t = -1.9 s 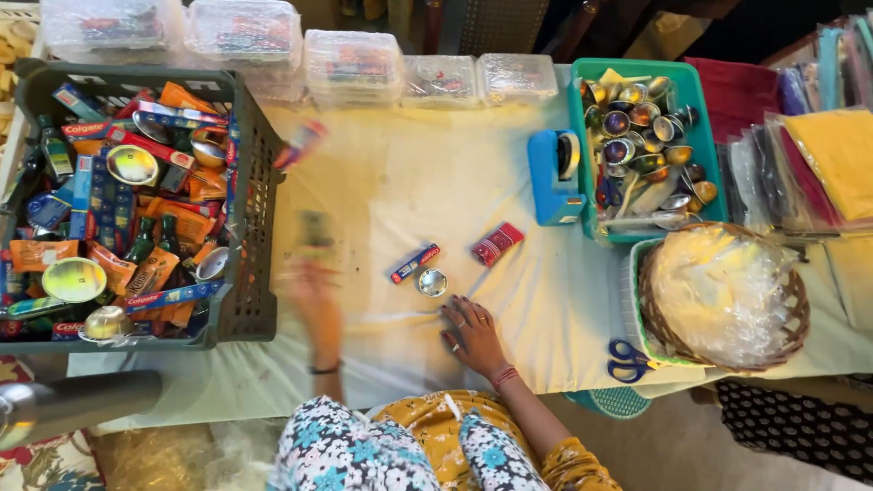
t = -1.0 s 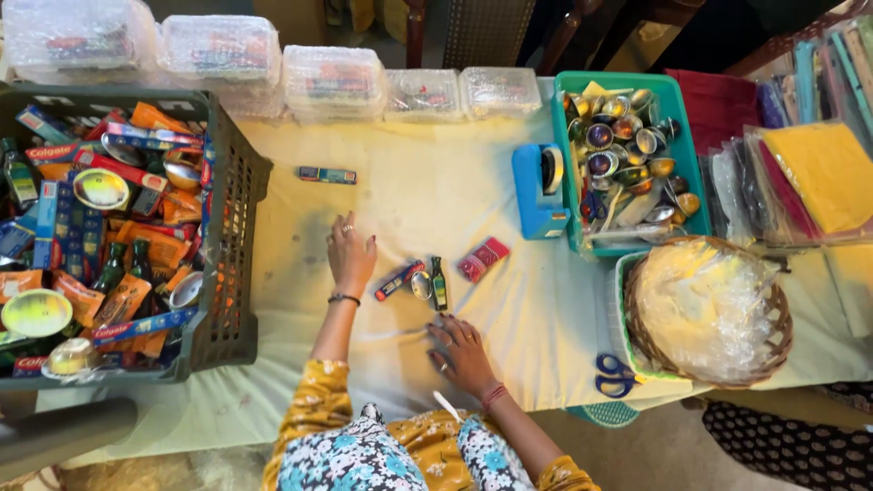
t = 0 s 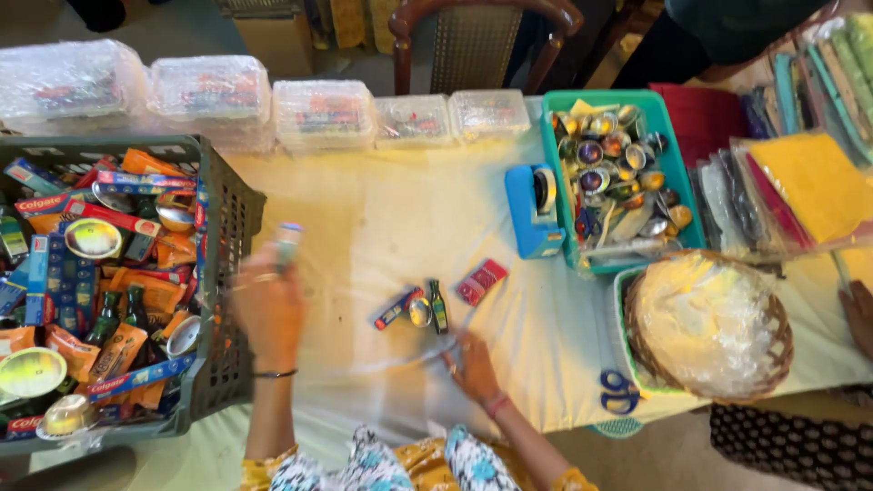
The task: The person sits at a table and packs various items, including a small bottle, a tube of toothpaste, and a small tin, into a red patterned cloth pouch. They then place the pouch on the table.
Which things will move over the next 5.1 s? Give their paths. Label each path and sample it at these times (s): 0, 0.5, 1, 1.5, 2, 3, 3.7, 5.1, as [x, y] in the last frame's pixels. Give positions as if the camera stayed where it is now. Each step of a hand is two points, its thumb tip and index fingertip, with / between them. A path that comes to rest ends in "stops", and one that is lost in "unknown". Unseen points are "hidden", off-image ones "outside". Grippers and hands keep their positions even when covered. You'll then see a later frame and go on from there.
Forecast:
small green bottle: [438, 307] [438, 307] [438, 307] [445, 316] [415, 294] [409, 292] [407, 287] hidden
red patterned cloth: [480, 281] [485, 289] [483, 341] [480, 329] [413, 322] [406, 311] stops
blue and red toothpaste box: [397, 308] [407, 305] [344, 288] stops
small round silver tin: [420, 312] [420, 312] [348, 316] stops
red and teal toothpaste box: [286, 245] [165, 315] stops
left hand: [289, 264]/[271, 249] [408, 325]/[391, 293] [421, 318]/[389, 286] [432, 331]/[433, 304] [400, 314]/[416, 304] [381, 302]/[416, 298] [376, 302]/[411, 294] [386, 303]/[412, 297]
right hand: [444, 353]/[449, 327] [467, 316]/[476, 293] [478, 364]/[481, 349] [474, 345]/[479, 335] [408, 346]/[409, 318] [422, 351]/[411, 325] [409, 327]/[401, 309] [415, 340]/[409, 310]

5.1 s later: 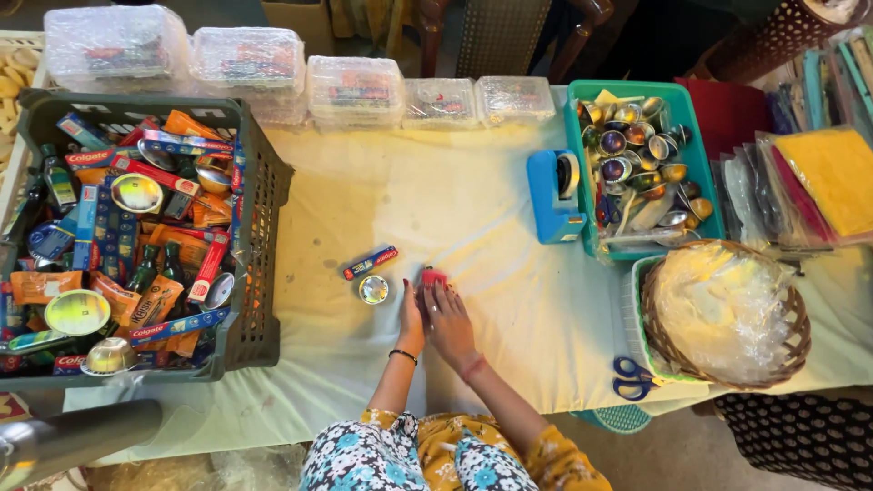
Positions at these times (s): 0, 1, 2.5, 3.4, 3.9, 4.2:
small green bottle: hidden [426, 266] [447, 251] [480, 297] [455, 289] [469, 291]
red patterned cloth: [432, 280] [439, 294] [470, 289] [509, 268] [483, 271] [518, 267]
left hand: [406, 281]/[430, 277] [428, 269]/[432, 265] [471, 263]/[450, 247] [483, 307]/[475, 298] [450, 303]/[448, 275] [460, 306]/[472, 247]
right hand: [433, 316]/[429, 286] [438, 296]/[438, 280] [488, 272]/[466, 290] [511, 266]/[495, 256] [482, 273]/[476, 266] [517, 274]/[496, 259]

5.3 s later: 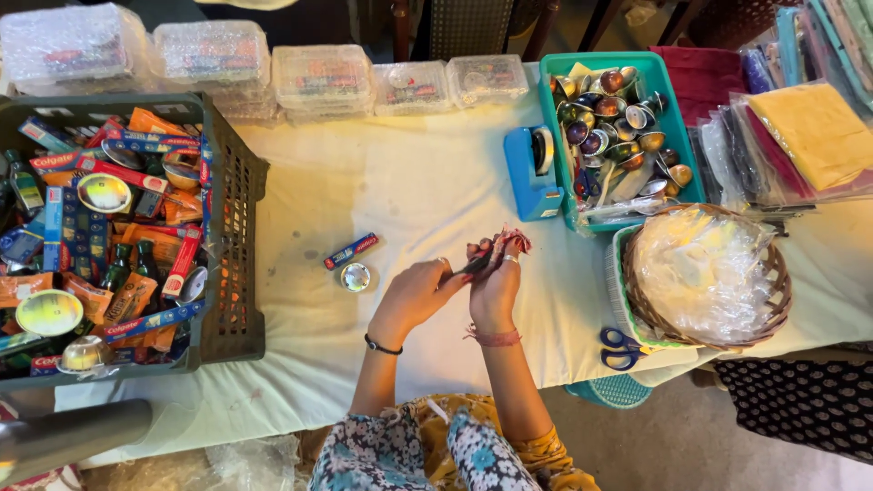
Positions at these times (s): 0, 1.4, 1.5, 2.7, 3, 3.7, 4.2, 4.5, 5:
small green bottle: [471, 267] [479, 241] [472, 235] [413, 233] [426, 249] [406, 233] [408, 235] [414, 246] [419, 248]
red patterned cloth: [502, 247] [498, 226] [485, 223] [422, 256] [426, 282] [418, 258] [412, 265] [422, 271] [431, 271]
left hand: [468, 278]/[446, 284] [455, 243]/[456, 282] [438, 234]/[450, 263] [409, 235]/[407, 210] [423, 244]/[432, 233] [404, 226]/[404, 214] [397, 225]/[396, 218] [399, 226]/[398, 220] [406, 238]/[403, 225]
right hand: [517, 237]/[498, 233] [518, 214]/[480, 227] [498, 222]/[459, 235] [413, 272]/[415, 266] [427, 263]/[415, 275] [446, 253]/[429, 251] [422, 268]/[426, 256] [434, 257]/[428, 251] [445, 249]/[427, 242]

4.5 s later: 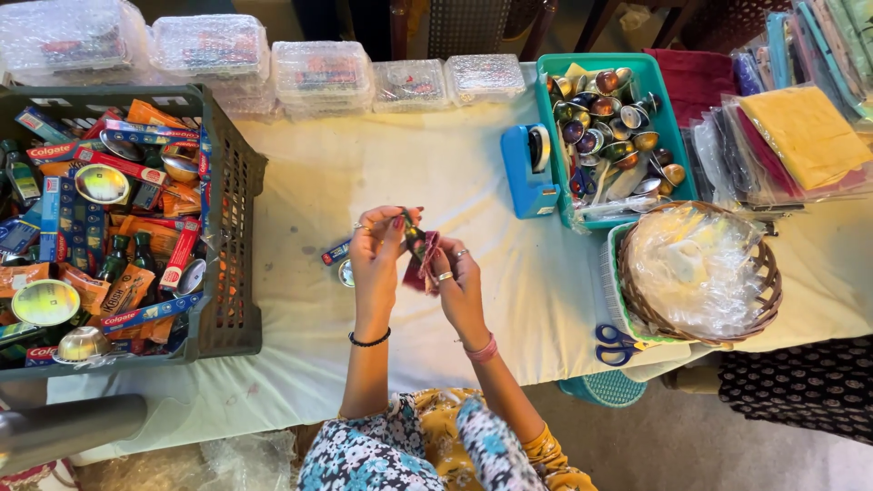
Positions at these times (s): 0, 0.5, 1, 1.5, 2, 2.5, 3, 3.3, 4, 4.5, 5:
small green bottle: [415, 239] [419, 242] [440, 241] [467, 248] [445, 233] [474, 270] [471, 279] [484, 268] [449, 224] [445, 229] [456, 237]
red patterned cloth: [421, 265] [429, 266] [447, 277] [467, 257] [451, 257] [469, 269] [463, 255] [470, 255] [454, 247] stops
left hand: [400, 219]/[399, 212] [407, 230]/[404, 218] [448, 256]/[436, 215] [479, 298]/[456, 212] [476, 285]/[434, 205] [486, 304]/[475, 221] [481, 298]/[470, 210] [492, 290]/[473, 206] [486, 272]/[446, 193] [482, 272]/[443, 197] [484, 272]/[445, 203]
right hand: [434, 250]/[428, 245] [444, 244]/[426, 237] [458, 253]/[436, 251] [479, 237]/[462, 238] [456, 247]/[440, 245] [478, 236]/[460, 238] [468, 238]/[453, 244] [484, 223]/[464, 232] [464, 239]/[451, 234] [460, 232]/[444, 237] [457, 232]/[445, 232]

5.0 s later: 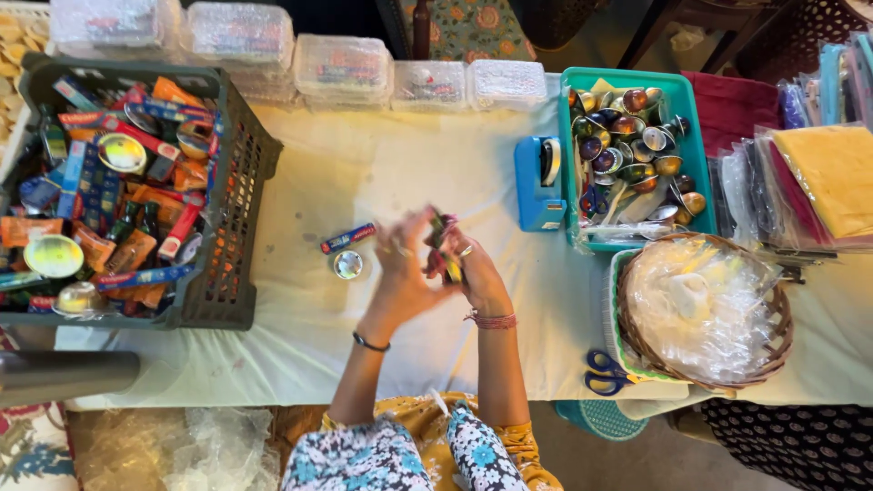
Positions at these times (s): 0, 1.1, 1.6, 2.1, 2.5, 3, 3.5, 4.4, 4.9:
small green bottle: [443, 245] [430, 235] [408, 229] [428, 229] [452, 276] [422, 234] [434, 234] [418, 242] [420, 242]
red patterned cloth: [442, 251] [445, 251] [427, 245] [439, 257] [447, 252] [430, 245] [450, 267] [439, 265] [442, 265]
left hand: [464, 283]/[429, 210] [451, 274]/[416, 209] [436, 266]/[391, 199] [456, 286]/[417, 211] [462, 298]/[426, 219] [451, 278]/[418, 205] [477, 299]/[421, 215] [459, 290]/[404, 216] [460, 289]/[407, 218]
right hand: [448, 241]/[437, 239] [448, 240]/[431, 240] [423, 251]/[421, 243] [451, 233]/[430, 239] [457, 223]/[432, 236] [425, 245]/[421, 239] [453, 239]/[434, 251] [445, 243]/[417, 250] [444, 241]/[420, 249]

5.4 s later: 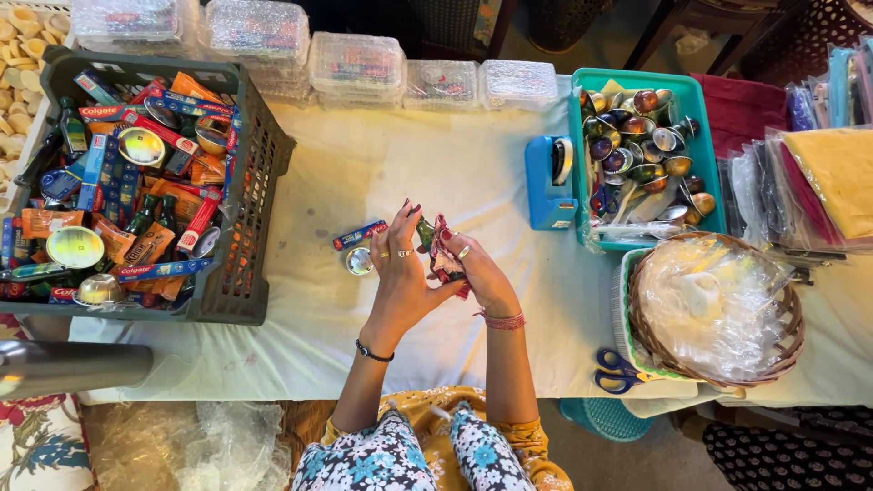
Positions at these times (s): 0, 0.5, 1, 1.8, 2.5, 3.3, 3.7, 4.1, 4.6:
small green bottle: [427, 236] [439, 240] [463, 264] [474, 242] [466, 261] [456, 234] stops
red patterned cloth: [446, 259] [443, 254] [459, 245] [483, 234] [493, 244] [458, 243] stops
left hand: [467, 285]/[415, 212] [464, 291]/[428, 207] [479, 300]/[447, 220] [470, 277]/[459, 273] [450, 275]/[453, 288] [425, 252]/[442, 277] stops
right hand: [454, 235]/[433, 240] [451, 232]/[433, 238] [467, 219]/[454, 234] [499, 210]/[479, 199] [510, 221]/[494, 209] [484, 216]/[458, 209] stops

